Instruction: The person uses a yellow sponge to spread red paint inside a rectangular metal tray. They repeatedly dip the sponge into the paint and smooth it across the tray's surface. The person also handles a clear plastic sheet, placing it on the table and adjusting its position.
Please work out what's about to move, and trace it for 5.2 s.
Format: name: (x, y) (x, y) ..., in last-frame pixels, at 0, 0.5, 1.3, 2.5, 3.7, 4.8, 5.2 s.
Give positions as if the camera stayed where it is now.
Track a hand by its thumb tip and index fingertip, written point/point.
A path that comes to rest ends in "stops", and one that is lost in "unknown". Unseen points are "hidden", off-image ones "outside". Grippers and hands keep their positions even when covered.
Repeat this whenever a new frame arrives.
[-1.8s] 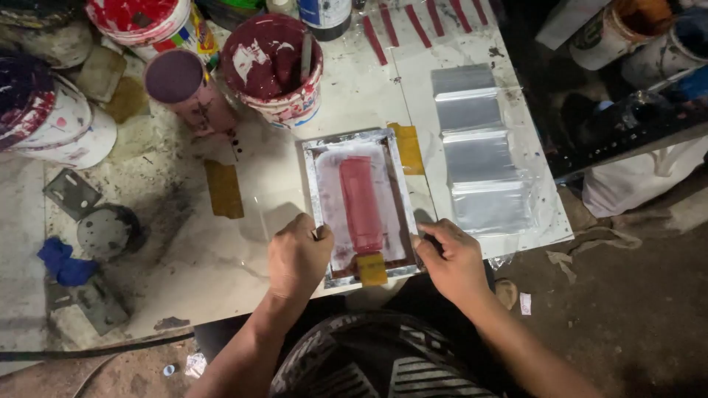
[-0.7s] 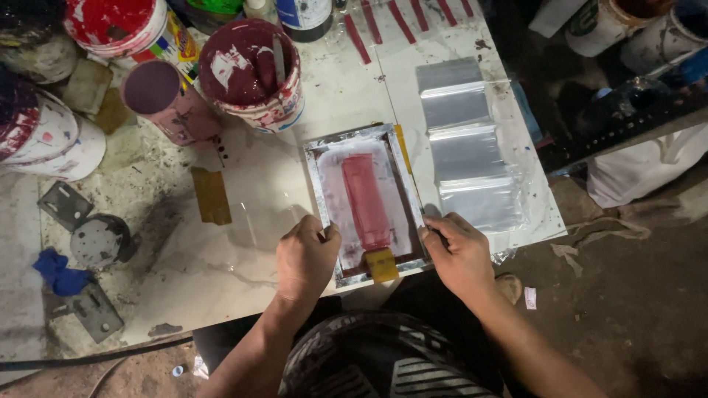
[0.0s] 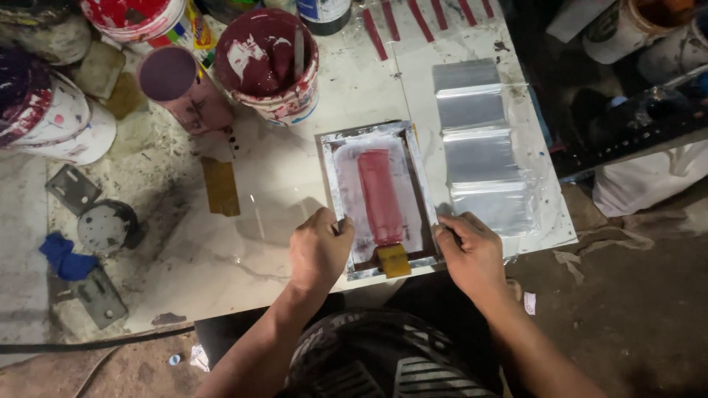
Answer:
left hand: (345, 222)/(335, 230) (331, 224)/(324, 231) (327, 226)/(321, 230) (335, 227)/(332, 228) (340, 226)/(334, 230) (344, 224)/(330, 233) (347, 225)/(336, 229)
right hand: (438, 227)/(436, 220) (430, 230)/(432, 220) (444, 236)/(439, 229) (445, 255)/(446, 248) (446, 252)/(447, 244) (438, 248)/(446, 245) (435, 248)/(442, 244)

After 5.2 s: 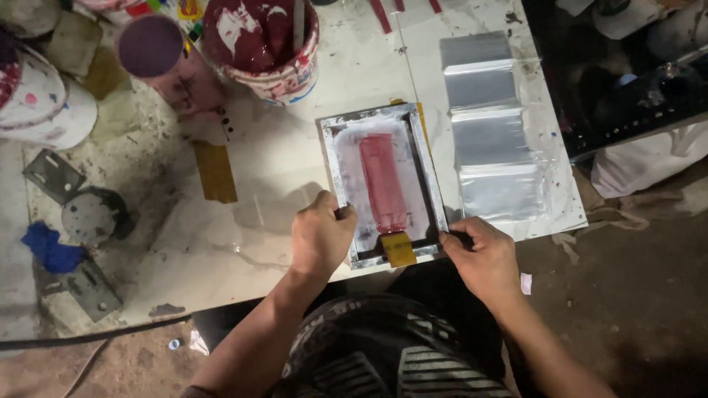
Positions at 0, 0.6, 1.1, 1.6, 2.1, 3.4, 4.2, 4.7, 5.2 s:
left hand: (349, 211)/(338, 215) (349, 212)/(338, 217) (353, 213)/(341, 219) (361, 223)/(334, 181) (351, 211)/(340, 182) (338, 205)/(328, 193) (336, 205)/(326, 195) (350, 207)/(329, 188) (342, 205)/(335, 179)
right hand: (442, 234)/(450, 230) (446, 236)/(450, 232) (447, 237)/(453, 233) (446, 241)/(461, 224) (443, 242)/(446, 233) (452, 245)/(459, 235) (448, 246)/(456, 238) (445, 246)/(447, 219) (438, 240)/(437, 221)

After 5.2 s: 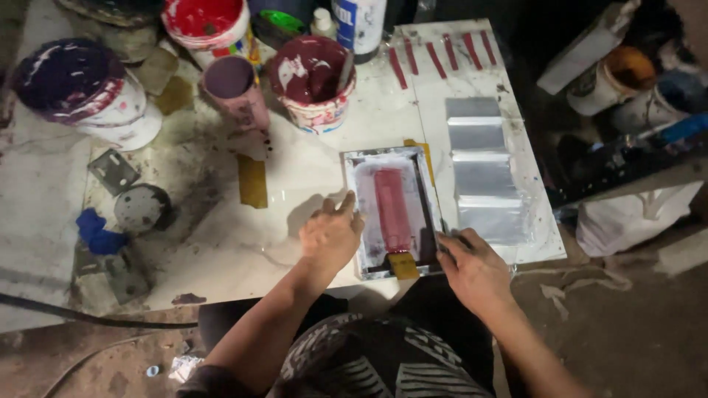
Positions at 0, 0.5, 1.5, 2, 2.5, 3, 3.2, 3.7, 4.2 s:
paint-stained metal palette knife: (346, 70) (346, 70) (355, 62) (359, 78) (365, 78) (356, 68) (355, 76) stops
left hand: (359, 216)/(354, 195) (327, 184)/(302, 152) (328, 228)/(319, 212) (318, 256)/(314, 242) (320, 259)/(317, 245) (321, 259)/(317, 245) (321, 259)/(317, 244) (322, 258)/(320, 245) (325, 261)/(323, 247)
right hand: (439, 254)/(439, 238) (399, 179)/(403, 148) (382, 48)/(389, 51) (408, 80)/(410, 86) (419, 80)/(414, 83) (401, 67)/(406, 78) (390, 65)/(398, 82) (391, 82)/(394, 80) (390, 79)/(394, 76)

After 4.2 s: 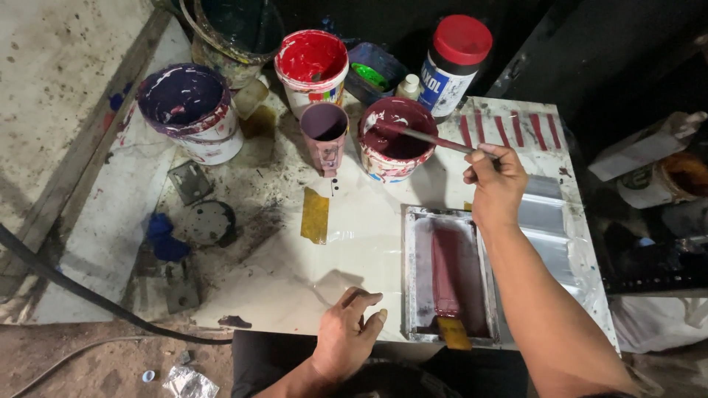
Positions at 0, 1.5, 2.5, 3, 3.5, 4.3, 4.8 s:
paint-stained metal palette knife: (440, 142) (469, 154) (496, 268) (498, 264) (502, 266) (439, 138) (427, 152)
left hand: (382, 313)/(380, 298) (382, 324)/(379, 306) (404, 331)/(404, 311) (396, 332)/(393, 313) (396, 334)/(393, 314) (366, 327)/(365, 310) (377, 319)/(375, 301)
right hand: (477, 152)/(482, 151) (506, 189)/(511, 187) (543, 286)/(550, 292) (549, 285)/(557, 290) (552, 290)/(559, 292) (483, 142)/(487, 142) (432, 159)/(457, 120)

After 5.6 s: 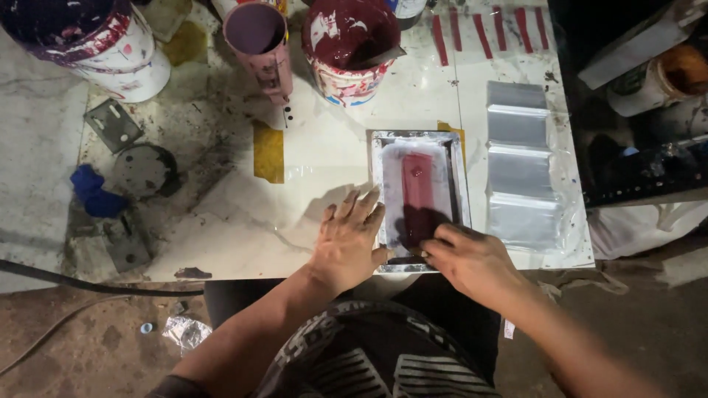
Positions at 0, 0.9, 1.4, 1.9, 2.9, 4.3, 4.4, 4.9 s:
yellow sponge squeegee: (427, 253) (420, 163) (418, 170) (418, 165) (418, 158) (425, 194) (426, 197) (414, 166)
right hand: (430, 259)/(431, 252) (426, 167)/(431, 165) (425, 172)/(432, 177) (431, 209)/(436, 216) (423, 157)/(428, 152) (440, 230)/(435, 224) (429, 197)/(430, 192) (421, 166)/(429, 170)

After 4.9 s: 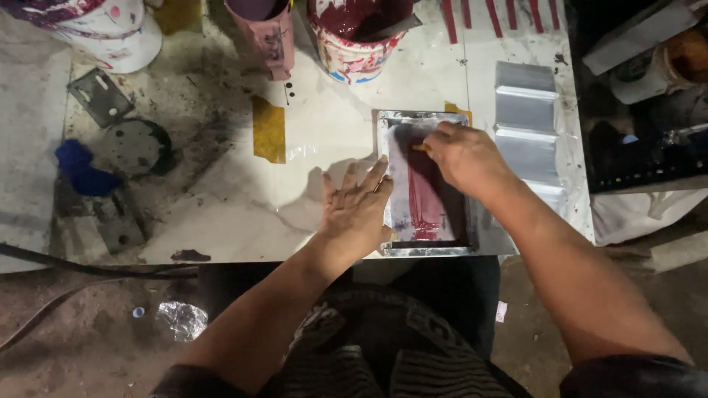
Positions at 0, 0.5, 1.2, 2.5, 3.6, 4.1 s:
yellow sponge squeegee: (420, 147) (426, 159) (433, 176) hidden (431, 234) (430, 235)
right hand: (427, 147)/(435, 152) (442, 222)/(442, 226) (443, 180)/(442, 172) (442, 238)/(442, 244) (434, 249)/(437, 241) (431, 258)/(436, 245)

